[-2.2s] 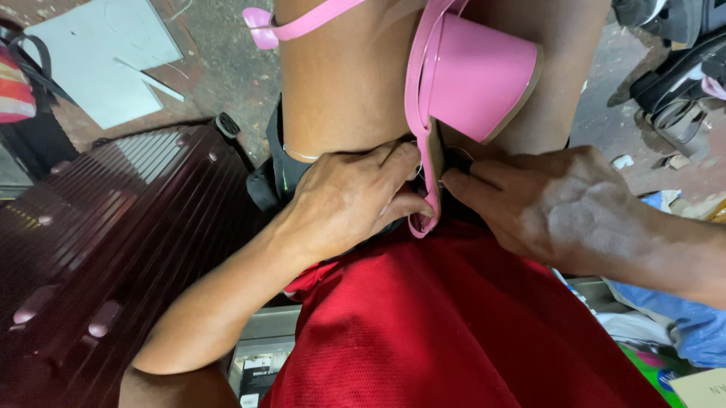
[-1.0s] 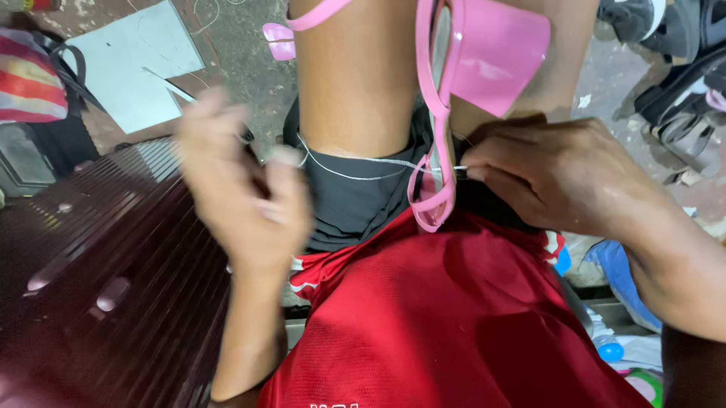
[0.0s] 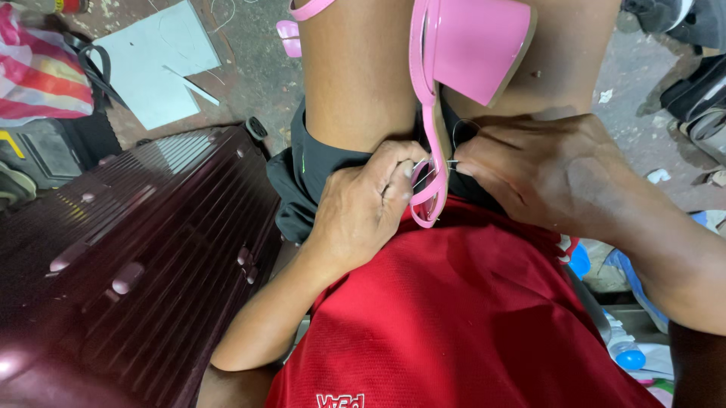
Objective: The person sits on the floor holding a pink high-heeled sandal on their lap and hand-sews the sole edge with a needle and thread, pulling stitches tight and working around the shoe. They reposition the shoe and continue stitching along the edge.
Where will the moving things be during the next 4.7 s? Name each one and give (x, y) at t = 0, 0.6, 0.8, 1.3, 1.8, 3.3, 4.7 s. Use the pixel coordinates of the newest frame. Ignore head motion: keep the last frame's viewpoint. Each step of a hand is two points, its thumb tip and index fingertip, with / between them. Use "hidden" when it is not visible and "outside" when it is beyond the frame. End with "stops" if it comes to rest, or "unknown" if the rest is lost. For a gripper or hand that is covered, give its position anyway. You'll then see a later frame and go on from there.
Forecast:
stitching awl needle: (450, 162) (447, 160) (456, 156) (501, 164) hidden hidden hidden
white sewing thread: (423, 178) (425, 168) (429, 162) (484, 150) (453, 175) (435, 149) (508, 120)
left hand: (408, 171)/(418, 153) (410, 163)/(414, 149) (415, 155)/(422, 145) (479, 181)/(475, 150) (422, 170)/(423, 153) (420, 152)/(442, 103) (489, 201)/(491, 77)
right hand: (472, 168)/(473, 164) (477, 167)/(494, 160) (472, 161)/(526, 140) (513, 166)/(572, 158) (455, 184)/(467, 153) (485, 178)/(486, 157) (659, 104)/(658, 89)

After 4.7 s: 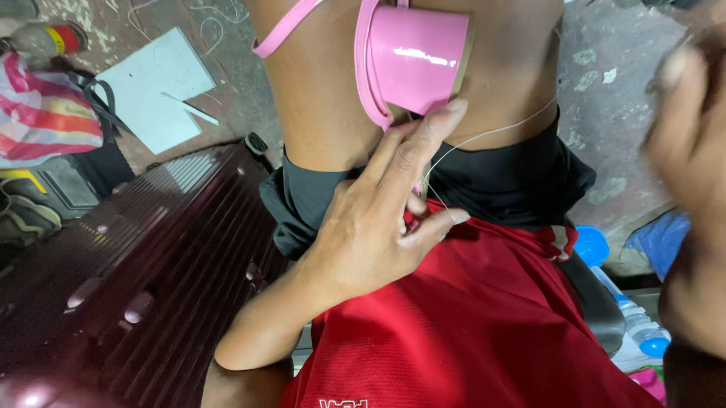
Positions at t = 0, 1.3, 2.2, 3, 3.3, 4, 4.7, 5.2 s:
pink high-heeled sandal: (395, 100) (435, 96) (421, 96) (399, 97) (395, 99) (390, 98) (395, 90) (401, 128)
white sewing thread: (482, 134) (471, 179) (462, 180) (418, 171) (434, 168) (476, 152) (447, 148) (479, 158)
left hand: (465, 221)/(445, 107) (399, 183)/(401, 164) (399, 179)/(392, 169) (371, 188)/(366, 167) (397, 177)/(373, 187) (401, 178)/(388, 161) (406, 179)/(377, 169) (407, 218)/(396, 170)
right hand: (644, 101)/(640, 85) (439, 207)/(461, 147) (429, 206)/(447, 146) (421, 217)/(439, 128) (446, 230)/(451, 123) (546, 124)/(534, 149) (509, 92)/(518, 128) (606, 107)/(579, 111)

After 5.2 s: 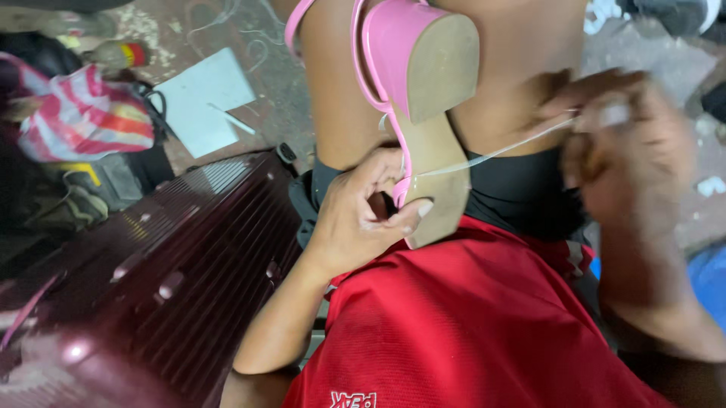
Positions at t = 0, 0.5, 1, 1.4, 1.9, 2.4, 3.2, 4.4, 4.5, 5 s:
pink high-heeled sandal: (422, 122) (368, 99) outside outside outside outside outside (477, 123) (474, 119) (484, 116)
stitching awl needle: hidden hidden (537, 65) (535, 71) (511, 93) (464, 97) (408, 70) (494, 197) (492, 193) (485, 181)
white sewing thread: (493, 154) (403, 138) (407, 22) (380, 1) outside outside outside hidden hidden hidden
left hand: (424, 206)/(416, 161) (394, 198)/(385, 140) (406, 127)/(386, 53) outside/(316, 0) (392, 63)/outside (361, 75)/(343, 23) (380, 61)/(327, 16) (481, 221)/(466, 180) (463, 218)/(463, 185) (466, 211)/(462, 164)
right hand: (613, 106)/(588, 110) (615, 131)/(571, 130) (489, 96)/(484, 68) (531, 66)/(510, 44) (503, 78)/(499, 60) (473, 66)/(458, 56) (390, 59)/(365, 21) (535, 210)/(502, 194) (532, 199)/(504, 189) (514, 193)/(495, 182)

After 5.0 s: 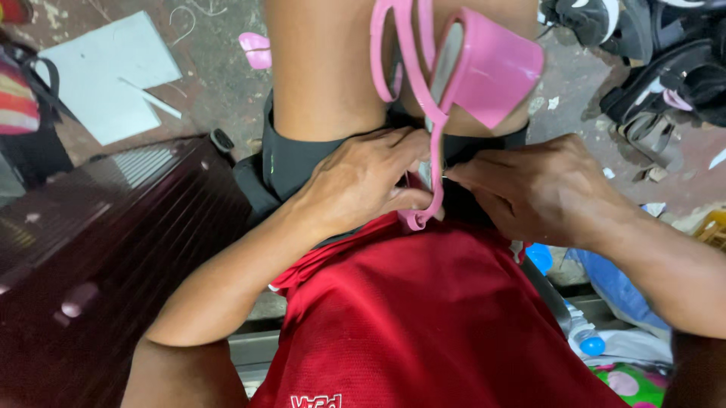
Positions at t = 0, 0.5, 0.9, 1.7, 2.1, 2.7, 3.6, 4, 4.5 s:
pink high-heeled sandal: (448, 108) (443, 103) (457, 107) (448, 112) (446, 113) (443, 113) (446, 107) (437, 102) (422, 101)
stitching awl needle: (447, 173) (426, 169) (496, 167) (444, 176) (443, 177) (440, 176) (450, 178) (485, 179) (480, 185)
white sewing thread: hidden hidden (343, 139) (420, 177) (412, 162) (420, 180) (452, 173) (461, 175) (426, 178)
left hand: (429, 204)/(425, 156) (421, 190)/(414, 152) (303, 113)/(280, 78) (386, 184)/(394, 178) (383, 202)/(406, 195) (403, 186)/(417, 169) (407, 177)/(414, 168) (440, 195)/(438, 172) (410, 180)/(414, 164)
right hand: (474, 186)/(457, 175) (459, 177)/(454, 166) (484, 178)/(465, 165) (475, 185)/(455, 171) (470, 184)/(460, 172) (466, 182)/(458, 174) (460, 179)/(510, 172) (488, 178)/(537, 179) (441, 198)/(448, 168)

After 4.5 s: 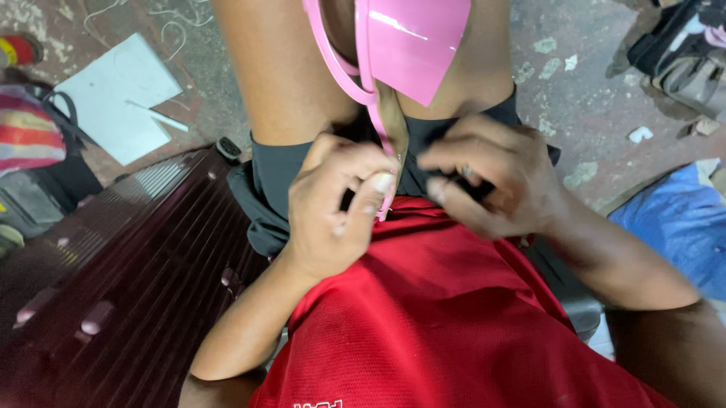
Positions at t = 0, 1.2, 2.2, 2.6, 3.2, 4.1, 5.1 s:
pink high-heeled sandal: (383, 91) (354, 98) (345, 85) (348, 90) (341, 80) (347, 84) (353, 93)
stitching awl needle: (463, 173) hidden (567, 78) (464, 160) (400, 138) (429, 165) (499, 125)
white sewing thread: (402, 172) (407, 180) (441, 137) (390, 143) (373, 147) (380, 169) (414, 160)
left hand: (383, 177)/(383, 160) (368, 181)/(381, 124) (409, 198)/(356, 84) (405, 200)/(346, 86) (384, 198)/(317, 98) (402, 197)/(373, 106) (396, 198)/(347, 113)
right hand: (423, 190)/(426, 159) (432, 187)/(428, 199) (549, 97)/(571, 71) (442, 177)/(447, 124) (406, 137)/(404, 126) (392, 186)/(397, 160) (479, 158)/(482, 169)

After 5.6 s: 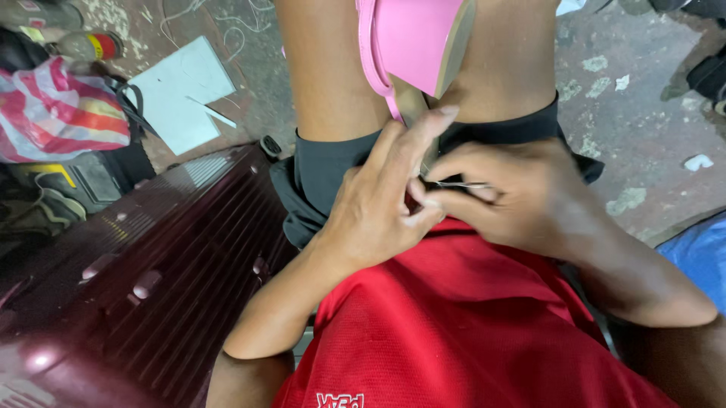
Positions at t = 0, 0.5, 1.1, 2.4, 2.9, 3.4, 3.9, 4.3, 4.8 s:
stitching awl needle: (467, 185) hidden hidden (463, 165) (462, 162) (460, 169) (472, 157) (468, 144) (462, 128)
white sewing thread: (429, 182) (475, 134) (422, 173) (384, 163) (322, 175) (400, 156) (429, 153) (401, 156) (427, 150)
left hand: (450, 199)/(443, 112) (460, 207)/(428, 93) (441, 205)/(416, 98) (345, 174)/(302, 201) (213, 165)/(213, 188) (391, 167)/(376, 146) (406, 167)/(371, 174) stops
right hand: (438, 190)/(443, 176) (629, 77)/(641, 70) (471, 184)/(463, 153) (414, 189)/(433, 129) (420, 185)/(438, 125) (424, 201)/(444, 107) (447, 162)/(450, 135) (422, 148)/(431, 150) (451, 148)/(455, 147)

